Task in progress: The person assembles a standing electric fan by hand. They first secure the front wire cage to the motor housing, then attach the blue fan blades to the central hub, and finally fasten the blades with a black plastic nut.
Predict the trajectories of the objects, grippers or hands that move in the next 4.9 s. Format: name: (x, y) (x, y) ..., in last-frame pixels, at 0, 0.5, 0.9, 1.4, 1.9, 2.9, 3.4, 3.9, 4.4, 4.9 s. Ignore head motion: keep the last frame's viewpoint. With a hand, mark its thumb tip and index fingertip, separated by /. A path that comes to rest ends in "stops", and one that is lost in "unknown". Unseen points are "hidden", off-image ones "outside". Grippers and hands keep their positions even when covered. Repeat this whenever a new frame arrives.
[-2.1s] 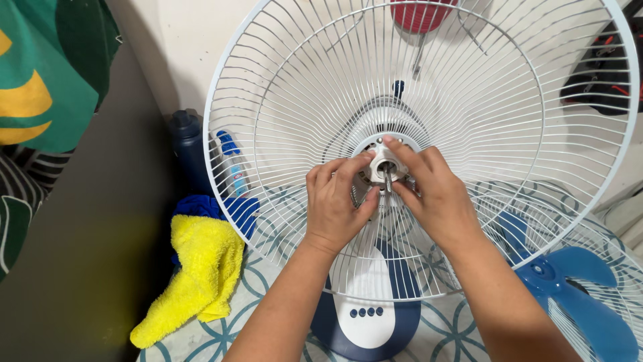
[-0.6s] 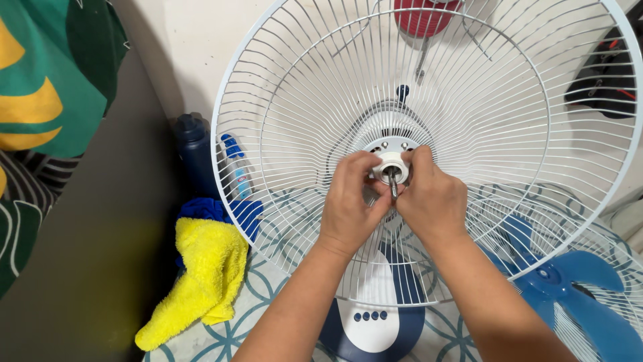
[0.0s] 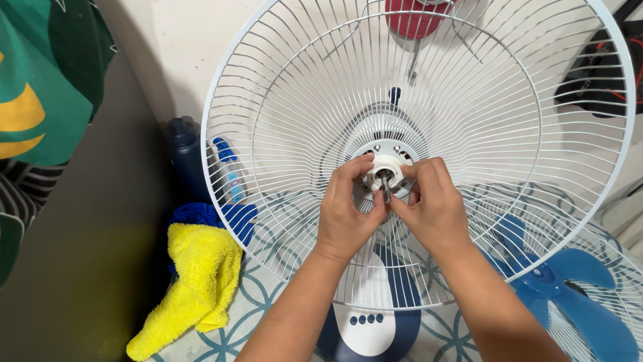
left hand: (380, 193)/(367, 164) (378, 190)/(376, 176) (377, 185)/(374, 174) (374, 192)/(367, 163) (371, 191)/(360, 167) (358, 176)/(359, 156) (357, 186)/(357, 162) (367, 190)/(359, 163) (362, 184)/(358, 166) (369, 191)/(356, 172)
right hand: (394, 193)/(407, 170) (388, 196)/(390, 168) (388, 194)/(392, 181) (387, 195)/(383, 154) (381, 191)/(381, 156) (370, 194)/(368, 155) (362, 194)/(393, 156) (390, 200)/(392, 157) (383, 199)/(372, 158) (383, 194)/(376, 158)

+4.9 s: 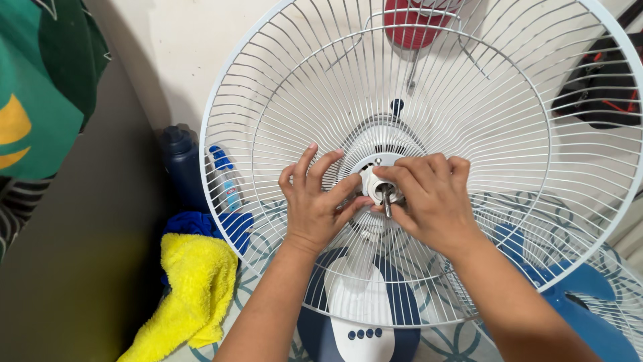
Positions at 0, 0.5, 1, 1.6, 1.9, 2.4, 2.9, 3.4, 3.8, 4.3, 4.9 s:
left hand: (371, 202)/(357, 183) (362, 199)/(361, 175) (376, 204)/(359, 179) (366, 193)/(359, 180) (364, 186)/(362, 175) (369, 189)/(353, 190) (369, 197)/(362, 192) (374, 201)/(369, 173) (368, 196)/(374, 175) (376, 207)/(364, 176) (367, 199)/(371, 171)
right hand: (385, 205)/(378, 169) (370, 206)/(379, 159) (395, 209)/(379, 168) (382, 206)/(395, 167) (395, 210)/(391, 167) (389, 209)/(399, 171) (387, 220)/(402, 215) (394, 208)/(383, 173) (366, 208)/(405, 174) (391, 208)/(405, 182) (398, 204)/(399, 167)

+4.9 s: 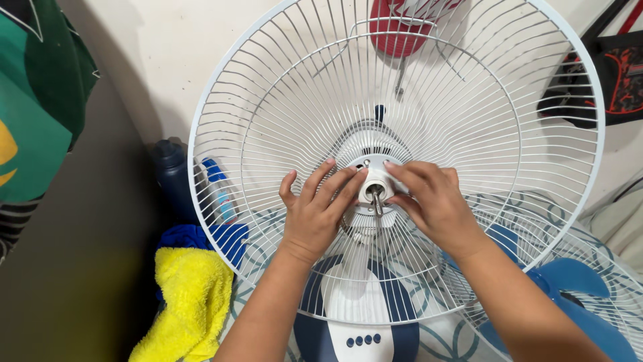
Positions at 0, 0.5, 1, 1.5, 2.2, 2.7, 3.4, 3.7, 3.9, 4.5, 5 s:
left hand: (359, 199)/(362, 172) (354, 201)/(352, 176) (349, 198)/(346, 167) (347, 198)/(338, 162) (236, 158)/(178, 146) (204, 175)/(192, 170) (308, 209)/(316, 185) (357, 204)/(357, 177) (361, 205)/(360, 178) (363, 208)/(359, 180) (365, 210)/(356, 186)
right hand: (389, 204)/(388, 168) (360, 218)/(393, 181) (360, 221)/(394, 190) (356, 210)/(372, 174) (353, 207)/(375, 177) (355, 198)/(382, 171) (382, 208)/(381, 169) (382, 211)/(380, 176) (386, 213)/(385, 178) (372, 218)/(391, 178) (386, 213)/(391, 180)

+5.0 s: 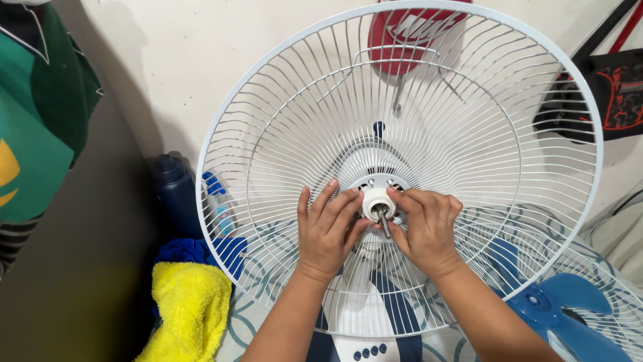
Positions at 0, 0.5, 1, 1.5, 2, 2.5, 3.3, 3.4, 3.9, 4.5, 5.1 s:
white plastic locking nut: (378, 205) (374, 203) (374, 203) (371, 204) (371, 203) (369, 203) (371, 203) (371, 202) (373, 202) (376, 210) (353, 208)
left hand: (368, 221)/(359, 197) (366, 218)/(357, 193) (380, 219)/(358, 195) (376, 214)/(362, 199) (368, 221)/(355, 196) (369, 216)/(359, 195) (364, 210)/(364, 190) (363, 211)/(363, 191) (359, 217)/(361, 192) (366, 231)/(367, 201) (429, 345)/(449, 333)
right hand: (388, 223)/(393, 191) (387, 218)/(391, 187) (386, 227)/(382, 189) (385, 223)/(371, 188) (384, 226)/(366, 190) (378, 214)/(369, 187) (369, 221)/(374, 186) (368, 219)/(374, 184) (364, 232)/(384, 190) (372, 233)/(391, 197) (470, 324)/(459, 300)

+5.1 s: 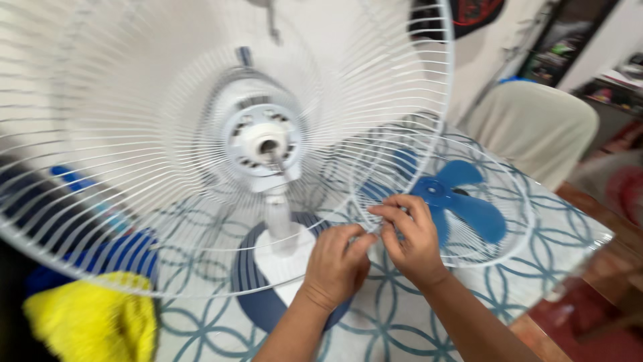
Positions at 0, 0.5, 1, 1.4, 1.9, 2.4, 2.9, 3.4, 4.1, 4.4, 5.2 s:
blue five-blade fan propeller: (432, 191) (432, 191) (421, 200) (433, 182) (494, 180) (612, 275) (499, 308) (297, 287) (266, 259) (273, 240) (305, 183)
left hand: (363, 255)/(373, 237) (414, 234)/(419, 213) (402, 216)/(386, 213) (422, 188)/(400, 182) (482, 185)/(457, 165) (595, 302)/(543, 242) (472, 324)/(413, 264) (274, 276)/(227, 259) (247, 253)/(209, 227) (261, 230)/(226, 202) (290, 176)/(252, 153)
right hand: (388, 224)/(374, 208) (446, 226)/(441, 213) (437, 216)/(447, 209) (444, 190)/(453, 192) (493, 178)/(500, 163) (584, 260)/(605, 222) (480, 274)/(526, 222) (324, 264)/(339, 217) (303, 178)/(301, 154) (293, 177)/(297, 155) (330, 163)/(320, 165)

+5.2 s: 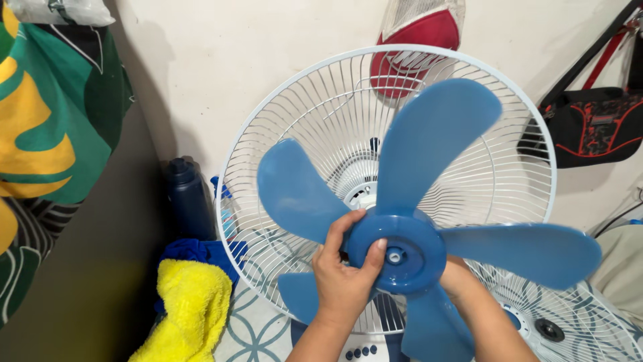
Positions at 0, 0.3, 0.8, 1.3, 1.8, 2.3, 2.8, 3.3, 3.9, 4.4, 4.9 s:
blue five-blade fan propeller: (396, 252) (386, 238) (389, 242) (402, 253) (397, 255) (383, 263) (392, 261) (388, 264) (393, 262) (397, 250) (395, 242)
left hand: (383, 241)/(361, 213) (376, 226)/(351, 204) (390, 234)/(350, 204) (417, 253)/(400, 219) (411, 252)/(403, 226) (356, 267)/(335, 255) (377, 290)/(341, 259) (374, 287)/(355, 250) (392, 297)/(355, 249) (396, 279)/(374, 212) (392, 258)/(372, 203)
right hand: (411, 238)/(401, 235) (429, 247)/(415, 230) (404, 262)/(401, 272) (410, 308)/(410, 306) (400, 264)/(418, 217) (397, 259)/(419, 240) (413, 272)/(408, 254) (416, 269)/(405, 255) (421, 266)/(415, 255) (431, 257)/(412, 236) (429, 251)/(412, 229)

